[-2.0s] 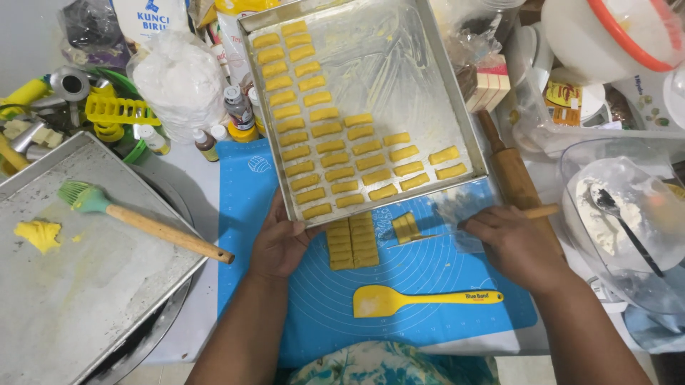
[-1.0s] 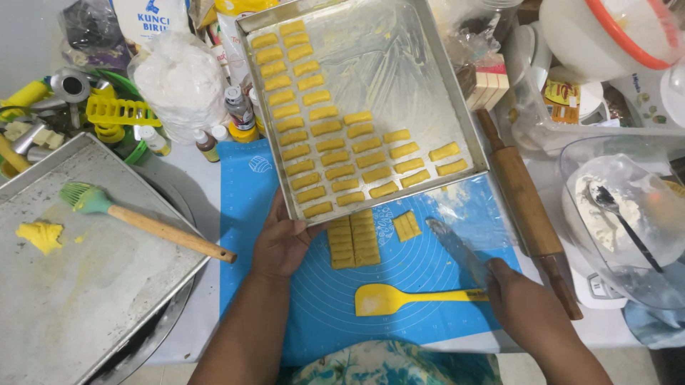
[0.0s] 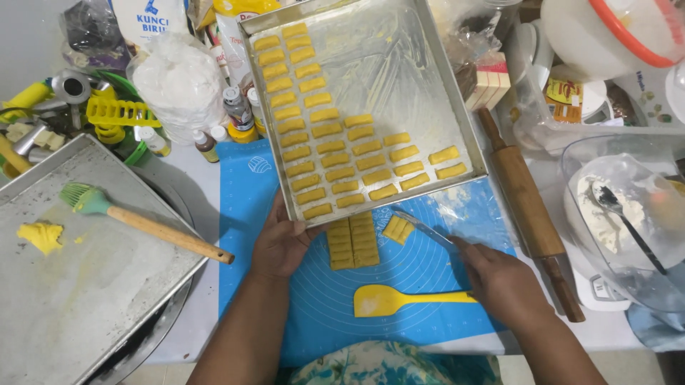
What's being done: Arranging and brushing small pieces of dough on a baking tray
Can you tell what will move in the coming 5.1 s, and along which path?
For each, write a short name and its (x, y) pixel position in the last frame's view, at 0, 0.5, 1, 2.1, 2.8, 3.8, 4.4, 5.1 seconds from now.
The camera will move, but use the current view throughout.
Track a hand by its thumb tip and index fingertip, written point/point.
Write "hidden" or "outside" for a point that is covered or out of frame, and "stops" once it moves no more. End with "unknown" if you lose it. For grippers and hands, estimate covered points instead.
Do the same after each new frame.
metal baking tray with dough rows: (359, 99) (360, 100) (358, 100) (358, 99) (357, 98) (349, 92) (343, 91) (341, 91)
knife with wooden handle: (454, 246) (451, 245) (449, 246) (456, 227) (414, 198) stops
yellow silicone spatula: (421, 298) (421, 298) (421, 298) (421, 298) (421, 298) (492, 229) (469, 210) (458, 215)
left hand: (303, 223)/(303, 176) (304, 224)/(303, 176) (304, 223)/(302, 175) (304, 227)/(299, 171) (303, 225)/(300, 173) (302, 226)/(300, 174) (305, 225)/(293, 168) (305, 223)/(293, 166)
right hand: (466, 269)/(452, 236) (459, 266)/(446, 234) (465, 272)/(443, 235) (450, 218)/(447, 199) (422, 315)/(413, 286) (488, 244)/(469, 232) (469, 233)/(455, 229) (450, 237)/(440, 237)

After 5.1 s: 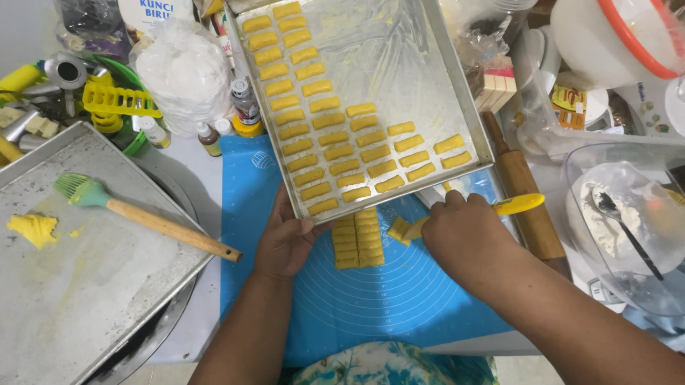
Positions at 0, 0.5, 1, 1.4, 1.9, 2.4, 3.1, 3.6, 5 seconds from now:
metal baking tray with dough rows: (356, 89) (355, 90) (355, 90) (356, 91) (356, 90) (357, 91) (357, 91) (357, 92) (369, 97)
yellow silicone spatula: (466, 217) (470, 215) (477, 209) (468, 210) (468, 209) (464, 209) (464, 213) (464, 214) (461, 282)
left hand: (316, 222)/(303, 163) (315, 223)/(303, 163) (314, 223)/(303, 164) (315, 223)/(303, 163) (314, 223)/(304, 165) (315, 223)/(305, 163) (315, 224)/(303, 164) (314, 223)/(305, 164) (316, 224)/(312, 174)
right hand: (458, 239)/(449, 239) (472, 239)/(458, 237) (473, 231)/(460, 227) (454, 228)/(448, 229) (465, 235)/(448, 228) (454, 230)/(446, 230) (457, 234)/(449, 234) (455, 233)/(447, 235) (461, 287)/(453, 270)

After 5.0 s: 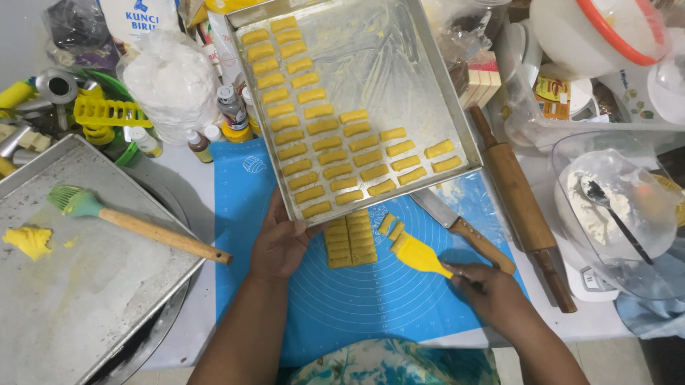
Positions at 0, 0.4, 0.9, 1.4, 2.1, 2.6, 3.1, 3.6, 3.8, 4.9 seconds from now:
metal baking tray with dough rows: (351, 97) (353, 99) (355, 100) (358, 99) (363, 101) (360, 100) (369, 109) (375, 110) (374, 109) (369, 105)
yellow silicone spatula: (454, 276) (461, 278) (465, 272) (464, 227) (443, 217) stops
small yellow dough piece: (398, 244) (401, 265) (400, 283) (426, 272) (423, 262) (418, 266) (426, 141) (365, 115) (363, 114) (330, 74)
left hand: (304, 223)/(300, 175) (306, 223)/(300, 175) (307, 223)/(302, 174) (309, 225)/(299, 170) (310, 226)/(306, 176) (310, 225)/(306, 173) (317, 233)/(309, 174) (318, 234)/(314, 174) (319, 233)/(315, 171) (307, 229)/(310, 176)
right hand: (454, 281)/(445, 265) (464, 285)/(447, 269) (468, 279)/(446, 269) (461, 233)/(454, 223) (416, 274)/(423, 252) (417, 277)/(417, 259) (429, 152)/(435, 135) (372, 120)/(372, 110) (370, 121)/(368, 111) (536, 129)/(519, 126)

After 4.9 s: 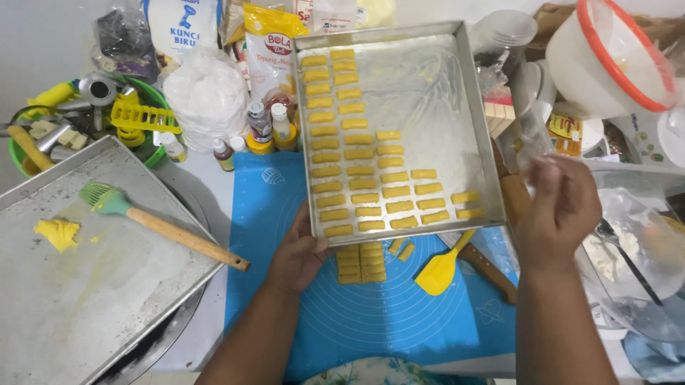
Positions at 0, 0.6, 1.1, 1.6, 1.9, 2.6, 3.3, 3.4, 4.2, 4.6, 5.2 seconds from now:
metal baking tray with dough rows: (394, 130) (405, 126) (395, 109) (362, 87) (374, 94) (370, 95) stops
left hand: (326, 244)/(331, 193) (338, 248)/(332, 186) (327, 180)/(338, 161) (302, 165)/(324, 152) (309, 167)/(329, 149) (305, 167)/(322, 147) stops
right hand: (555, 166)/(537, 162) (511, 207)/(497, 195) (518, 189)/(497, 170) (457, 220)/(457, 225) (436, 245)/(420, 235) (416, 247)/(407, 236) (422, 251)/(412, 238) (414, 256)/(403, 245) (405, 257)/(395, 248) (406, 252)/(395, 244) (411, 257)/(407, 251)

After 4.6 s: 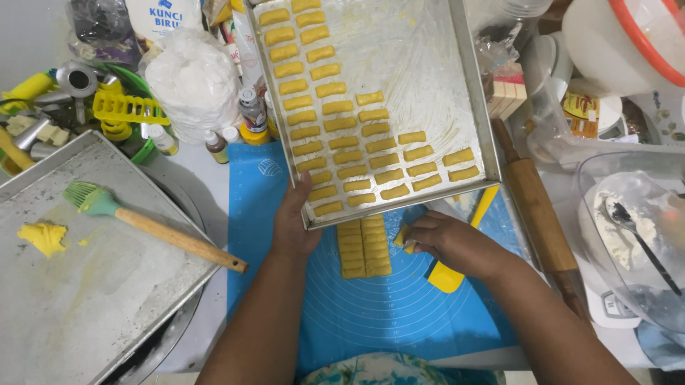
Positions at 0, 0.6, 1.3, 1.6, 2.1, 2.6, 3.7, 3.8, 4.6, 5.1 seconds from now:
metal baking tray with dough rows: (371, 86) (371, 86) (390, 98) (391, 98) (392, 97) (393, 99) (394, 100) (394, 99) (378, 90) (374, 88)
small yellow dough piece: (410, 246) (413, 248) (398, 86) (379, 90) (385, 89) (385, 89) (372, 90) (364, 87) stops
left hand: (306, 165)/(318, 143) (307, 166)/(316, 143) (320, 170)/(324, 148) (325, 170)/(325, 148) (322, 171)/(322, 148) (323, 171)/(323, 148) (324, 173)/(321, 149) (324, 173)/(323, 148) (315, 176)/(319, 153) (316, 170)/(315, 147)
right hand: (411, 248)/(399, 240) (417, 254)/(412, 247) (402, 92)/(406, 81) (385, 94)/(385, 86) (404, 83)/(395, 81) (403, 90)/(398, 85) (395, 95)/(395, 85) (402, 89)/(401, 82) (474, 155)/(471, 158) (431, 244)/(420, 232)

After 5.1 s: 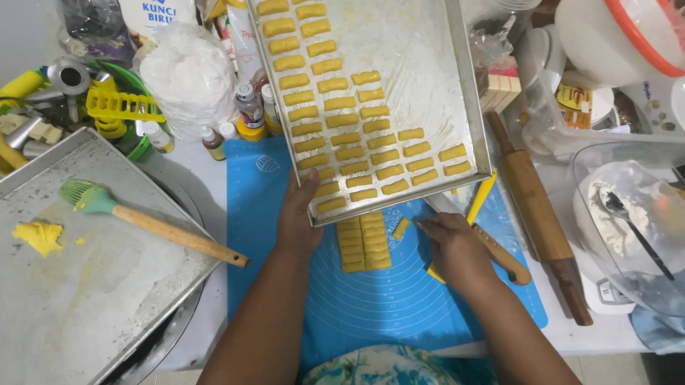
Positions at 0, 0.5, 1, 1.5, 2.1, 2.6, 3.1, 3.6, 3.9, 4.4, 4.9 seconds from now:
right hand: (430, 236)/(419, 225) (426, 242)/(413, 232) (417, 252)/(408, 242) (421, 231)/(407, 216) (409, 224)/(402, 211) (412, 229)/(405, 219) (413, 225)/(405, 216) (393, 237)/(397, 209) (419, 216)/(410, 206) (408, 235)/(388, 223) (401, 234)/(386, 224)

